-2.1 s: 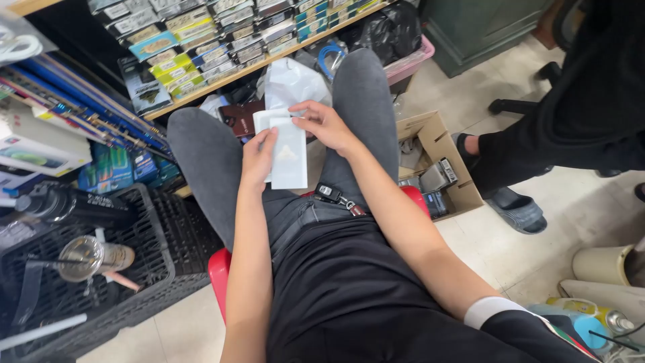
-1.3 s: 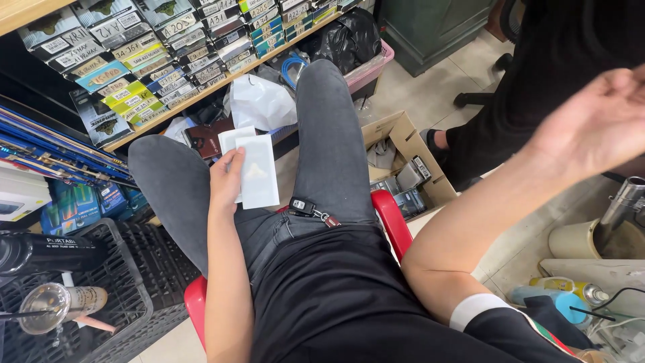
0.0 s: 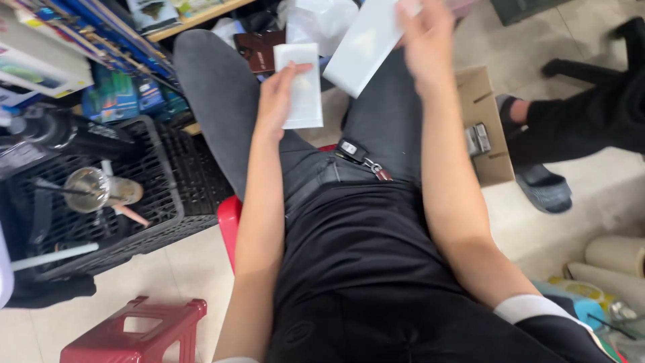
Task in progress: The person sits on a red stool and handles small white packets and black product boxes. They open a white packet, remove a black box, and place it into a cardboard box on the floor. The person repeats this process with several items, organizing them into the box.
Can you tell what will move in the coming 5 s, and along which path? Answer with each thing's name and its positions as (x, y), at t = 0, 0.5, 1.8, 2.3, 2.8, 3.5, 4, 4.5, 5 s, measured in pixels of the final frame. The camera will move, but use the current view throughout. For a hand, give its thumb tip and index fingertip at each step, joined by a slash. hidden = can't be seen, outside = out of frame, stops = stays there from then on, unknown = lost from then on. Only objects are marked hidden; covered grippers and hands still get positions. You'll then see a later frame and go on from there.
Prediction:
white paper packet: (365, 45) (474, 120) (464, 153) stops
white paper packet: (299, 87) (296, 81) (294, 81) (313, 87) (314, 90) (315, 101) (312, 99) (305, 90) (308, 95)
black screen protector with gold logo: hidden hidden hidden hidden hidden (330, 53) (333, 44) (359, 18) (329, 46)
left hand: (292, 65)/(309, 66) (289, 64)/(304, 62) (287, 79)/(300, 65) (316, 85)/(312, 62) (316, 75)/(311, 68) (324, 85)/(324, 84) (319, 78)/(320, 80) (300, 74)/(306, 70) (305, 75)/(313, 73)
right hand: (401, 12)/(407, 13) (494, 109)/(497, 113) outside/(387, 0) (327, 54)/(325, 48) (336, 45)/(327, 50) (340, 36)/(338, 45) (339, 34)/(334, 37) (371, 17)/(363, 16) (334, 38)/outside

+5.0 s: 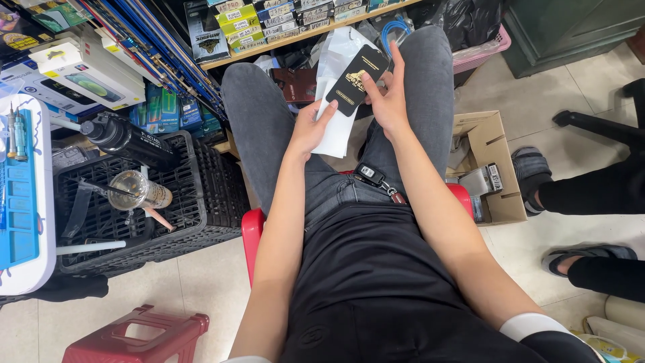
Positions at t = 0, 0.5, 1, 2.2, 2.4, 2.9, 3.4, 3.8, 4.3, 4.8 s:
white paper packet: (336, 120) (328, 114) (334, 119) (334, 120) (333, 119) (328, 114) (323, 112) (322, 111) (331, 116) (333, 118)
black screen protector with gold logo: (358, 80) (343, 72) (355, 82) (354, 82) (352, 82) (344, 74) (335, 72) (333, 68) (348, 79) (351, 81)
left hand: (335, 102)/(341, 102) (325, 96)/(330, 105) (338, 101)/(339, 109) (332, 102)/(339, 102) (331, 102)/(337, 101) (328, 96)/(333, 102) (322, 94)/(326, 100) (321, 93)/(325, 99) (328, 100)/(334, 103) (330, 102)/(338, 103)
right hand: (363, 73)/(386, 45) (333, 103)/(322, 91) (357, 80)/(363, 53) (356, 81)/(357, 56) (357, 80)/(363, 53) (345, 87)/(337, 73) (337, 98)/(328, 81) (339, 96)/(328, 95) (354, 82)/(354, 59) (356, 79)/(359, 55)

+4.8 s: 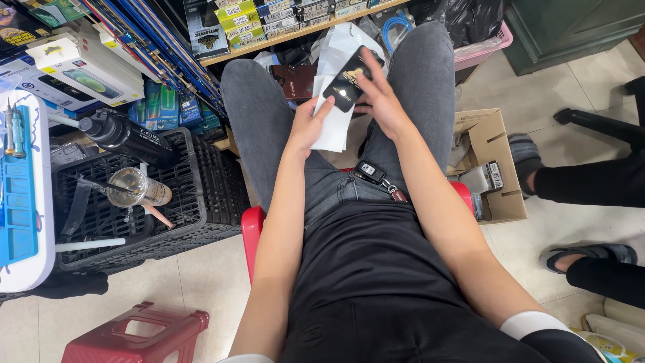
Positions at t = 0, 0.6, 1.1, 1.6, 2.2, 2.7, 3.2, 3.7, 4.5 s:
black screen protector with gold logo: (353, 78) (354, 77) (352, 77) (354, 80) (352, 78) (334, 67) (347, 74) (335, 66) (354, 78)
left hand: (331, 98)/(339, 100) (334, 98)/(338, 105) (331, 99)/(338, 101) (332, 99)/(339, 101) (335, 96)/(338, 102) (319, 92)/(324, 96) (326, 95)/(333, 96) (318, 92)/(326, 98) (333, 99)/(337, 105)
right hand: (358, 76)/(361, 51) (342, 96)/(331, 84) (340, 100)/(329, 80) (358, 78)/(362, 52) (360, 75)/(368, 48) (337, 103)/(326, 100) (359, 75)/(366, 49) (339, 105)/(322, 100) (337, 100)/(325, 89)

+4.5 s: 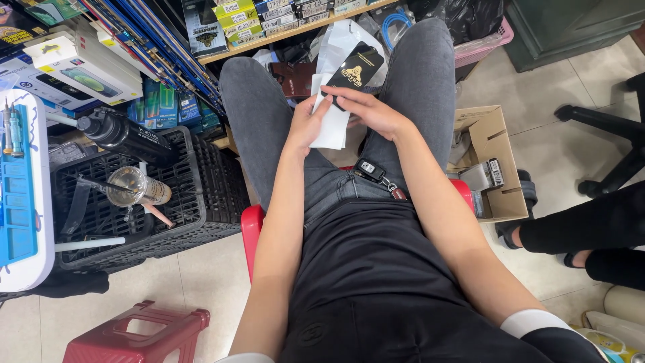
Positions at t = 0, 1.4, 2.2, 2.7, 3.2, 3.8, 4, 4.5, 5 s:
black screen protector with gold logo: (353, 75) (354, 78) (351, 76) (347, 74) (344, 70) (337, 67) (332, 65) (348, 73) (349, 74)
left hand: (332, 96)/(336, 103) (331, 97)/(338, 100) (329, 95)/(336, 97) (329, 94)/(333, 99) (323, 93)/(330, 92) (319, 90)/(327, 93) (317, 89)/(323, 94) (331, 92)/(334, 101) (330, 94)/(335, 100)
right hand: (336, 97)/(324, 87) (349, 84)/(341, 64) (353, 78)/(355, 51) (341, 91)/(332, 74) (339, 99)/(323, 90) (341, 92)/(330, 76) (335, 103)/(324, 98) (361, 71)/(364, 49) (336, 102)/(326, 87)

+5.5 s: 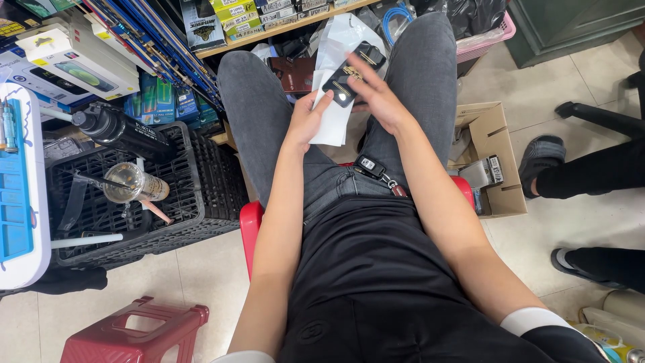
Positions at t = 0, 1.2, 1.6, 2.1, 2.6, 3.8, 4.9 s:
white paper packet: (334, 110) (337, 112) (333, 122) (333, 123) (336, 128) (411, 51) (473, 171)
white paper packet: hidden (321, 80) (321, 81) (319, 81) (327, 82) (327, 105) (329, 103)
black screen protector with gold logo: (354, 74) (357, 67) (370, 56) (359, 64) (359, 72) hidden hidden
right hand: (351, 81)/(348, 54) (362, 69)/(357, 61) (376, 58)/(378, 55) (364, 65)/(362, 62) (364, 68)/(380, 41) (438, 40)/(442, 33) (494, 169)/(497, 166)

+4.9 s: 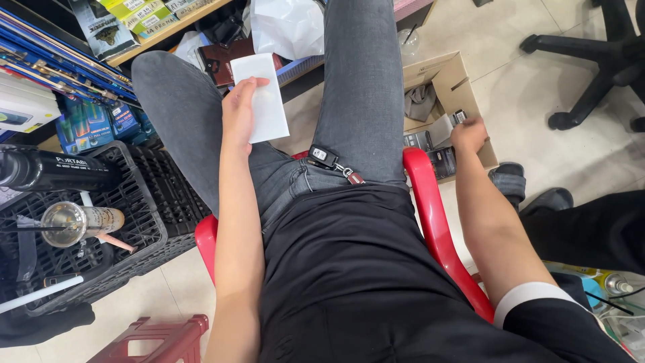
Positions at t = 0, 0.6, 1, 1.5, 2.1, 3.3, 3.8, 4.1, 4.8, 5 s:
white paper packet: (441, 131) (429, 150) stops
white paper packet: (261, 98) (258, 99) (273, 106) (274, 106) (274, 107) (262, 95) (260, 95) (248, 91) (259, 97) (256, 94)
black screen protector with gold logo: hidden hidden hidden hidden hidden (295, 43) (281, 51) (259, 40) (278, 54) (272, 48)
left hand: (253, 82)/(269, 83) (254, 94)/(259, 76) (274, 100)/(257, 63) (280, 96)/(263, 72) (281, 98)/(277, 93) (250, 81)/(269, 83) (255, 84)/(266, 89) (242, 78)/(254, 89) (252, 83)/(264, 87) (250, 83)/(260, 81)
right hand: (463, 124)/(465, 121) (301, 22)/(298, 19) (286, 52)/(280, 56) (283, 59)/(283, 70) (284, 57)/(285, 67) (317, 20)/(307, 14) (292, 39)/(287, 7) (261, 91)/(244, 77) (273, 62)/(264, 30) (262, 94)/(242, 76)

